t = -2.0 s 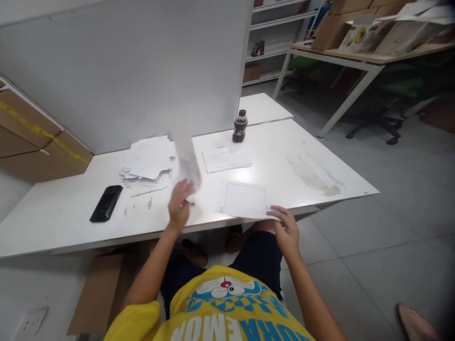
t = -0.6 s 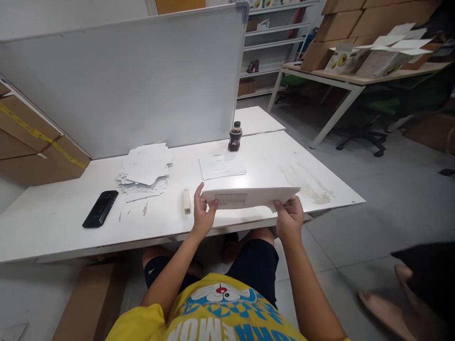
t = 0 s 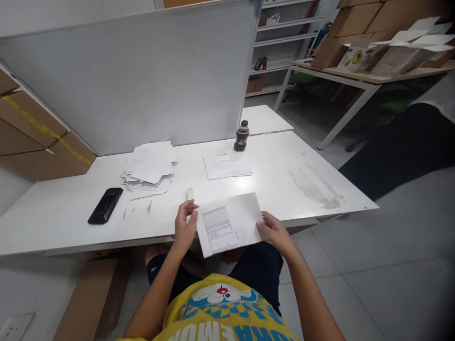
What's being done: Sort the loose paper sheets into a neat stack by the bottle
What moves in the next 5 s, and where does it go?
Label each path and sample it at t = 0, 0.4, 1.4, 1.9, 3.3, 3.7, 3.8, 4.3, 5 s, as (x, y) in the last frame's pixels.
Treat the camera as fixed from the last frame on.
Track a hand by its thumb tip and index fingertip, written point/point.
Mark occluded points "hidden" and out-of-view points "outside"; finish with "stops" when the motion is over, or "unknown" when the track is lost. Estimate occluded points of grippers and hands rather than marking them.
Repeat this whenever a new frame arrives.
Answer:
white paper sheets with a gray printed form: (229, 224) (219, 225) (218, 214) (242, 173) (226, 168) stops
white paper sheets with a small corner mark: hidden hidden hidden hidden (154, 169) (165, 172) (182, 181) (174, 171) (159, 170)
left hand: (194, 209)/(194, 200) (197, 202)/(198, 191) (197, 200)/(201, 191) (197, 199)/(196, 189) (170, 191)/(172, 185) (162, 185)/(166, 178) (167, 186)/(171, 181) (157, 173)/(155, 169) (144, 176)/(140, 177)
right hand: (255, 222)/(252, 216) (242, 226)/(239, 221) (240, 216)/(236, 212) (265, 182)/(262, 178) (246, 214)/(246, 202) (245, 214)/(245, 201) stops

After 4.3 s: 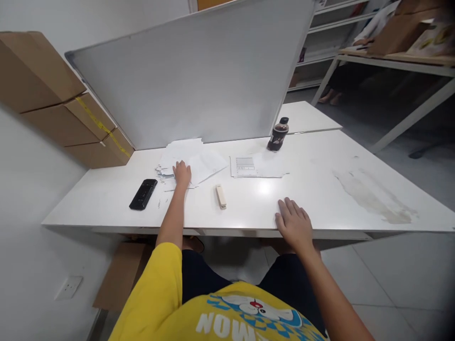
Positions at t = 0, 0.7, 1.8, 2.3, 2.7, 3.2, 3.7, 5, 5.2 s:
white paper sheets with a small corner mark: (205, 165) (191, 162) (177, 146) (268, 202) (252, 211) (255, 226) (253, 221) (259, 209) (271, 177)
left hand: (188, 165)/(187, 162) (177, 168)/(173, 168) (170, 155)/(168, 159) (235, 219)/(239, 216) (220, 210)/(216, 210) (204, 214)/(207, 210) (218, 212)/(217, 204) (226, 204)/(223, 189) (226, 204)/(218, 186)
right hand: (280, 214)/(279, 199) (280, 212)/(279, 199) (278, 211)/(277, 199) (287, 211)/(279, 191) (275, 203)/(267, 201) (277, 217)/(272, 218) (275, 215)/(270, 214) (281, 209)/(276, 206) (292, 180)/(289, 178)

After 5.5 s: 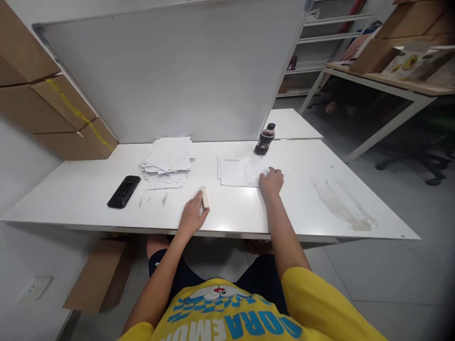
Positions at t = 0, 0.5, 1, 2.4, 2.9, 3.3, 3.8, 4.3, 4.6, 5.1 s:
plain white paper sheets: hidden hidden (171, 156) (237, 200) (236, 210) (230, 229) (233, 220) (238, 211) (241, 220) (240, 219)
left hand: (207, 208)/(203, 191) (207, 209)/(203, 192) (178, 176)/(171, 165) (201, 206)/(200, 205) (206, 218)/(205, 212) (202, 240)/(190, 224) (211, 234)/(205, 222) (216, 234)/(208, 223) (214, 233)/(208, 224) (214, 234)/(204, 223)
right hand: (263, 171)/(268, 166) (253, 186)/(252, 185) (249, 180)/(249, 176) (263, 206)/(261, 203) (261, 212)/(258, 210) (259, 226)/(256, 223) (265, 213)/(262, 208) (219, 213)/(208, 204) (213, 214)/(208, 214) (216, 230)/(211, 217)

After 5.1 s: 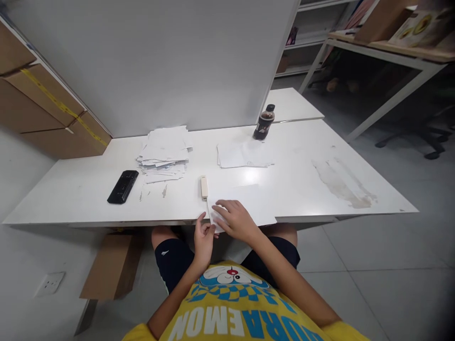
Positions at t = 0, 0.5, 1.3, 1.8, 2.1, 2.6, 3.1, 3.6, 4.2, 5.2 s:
plain white paper sheets: (241, 207) (272, 171) (242, 150) (250, 152) stops
white paper sheets with text and bold marks: hidden hidden (168, 144) (170, 144) (177, 148) (226, 174) (224, 172) (225, 170) (246, 179) (262, 195)
left hand: (216, 222)/(205, 212) (206, 196)/(200, 182) (178, 164)/(172, 153) (164, 155)/(168, 160) (172, 163)/(177, 165) (215, 187)/(222, 183) (167, 162)/(170, 163) (168, 160)/(169, 167) (223, 178)/(219, 185) (236, 175)/(238, 174)
right hand: (217, 218)/(212, 207) (285, 186)/(277, 175) (233, 165)/(234, 159) (234, 163)/(234, 157) (235, 162)/(234, 159) (239, 170)/(251, 157) (245, 171)/(248, 159) (246, 170)/(246, 160) (265, 182)/(268, 169) (285, 186)/(277, 184)

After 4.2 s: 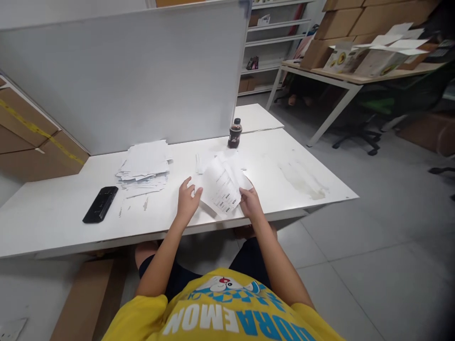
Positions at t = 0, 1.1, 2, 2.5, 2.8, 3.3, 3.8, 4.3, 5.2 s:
white paper sheets with text and bold marks: (222, 186) (237, 199) (230, 180) (228, 193) (229, 190) (223, 202) (213, 225) (208, 219) (216, 218)
left hand: (201, 187)/(198, 194) (214, 183)/(216, 182) (201, 174)/(202, 172) (208, 195)/(195, 183) (205, 193)/(199, 186) (198, 208)/(195, 201) (183, 238)/(178, 232) (191, 233)/(186, 227) (193, 232)/(190, 226)
right hand: (239, 188)/(241, 176) (256, 189)/(250, 188) (252, 189)/(252, 181) (251, 187)/(252, 184) (255, 188)/(253, 183) (246, 202)/(240, 198) (235, 222)/(230, 219) (214, 207)/(210, 200) (192, 212)/(187, 212)

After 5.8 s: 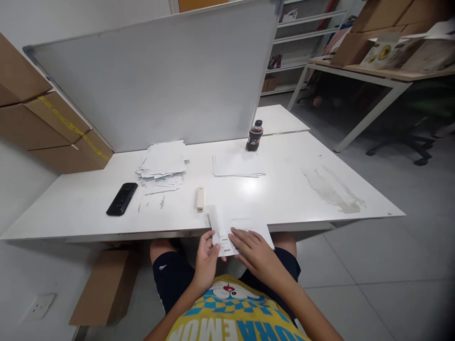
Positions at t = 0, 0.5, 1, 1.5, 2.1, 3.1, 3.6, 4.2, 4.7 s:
white paper sheets with text and bold marks: (240, 229) (236, 160) (242, 165) stops
white paper sheet with a printed list: hidden hidden (168, 155) (213, 198) (238, 226) (240, 222) (240, 222) (246, 247) (246, 247)
white paper sheet with a gray table: hidden hidden hidden hidden (166, 158) (166, 158) (193, 181) (244, 223) (249, 223)
left hand: (219, 241)/(214, 233) (195, 177)/(193, 167) (167, 169)/(168, 166) (193, 189)/(191, 188) (167, 174)/(168, 172) (158, 169)/(156, 168) unknown
right hand: (237, 252)/(226, 235) (249, 178)/(239, 169) (238, 177)/(230, 172) (237, 187)/(228, 181) (255, 220)/(256, 210) (261, 222)/(256, 211) (262, 222)/(257, 211) (285, 215)/(263, 212) (276, 221)/(270, 214)

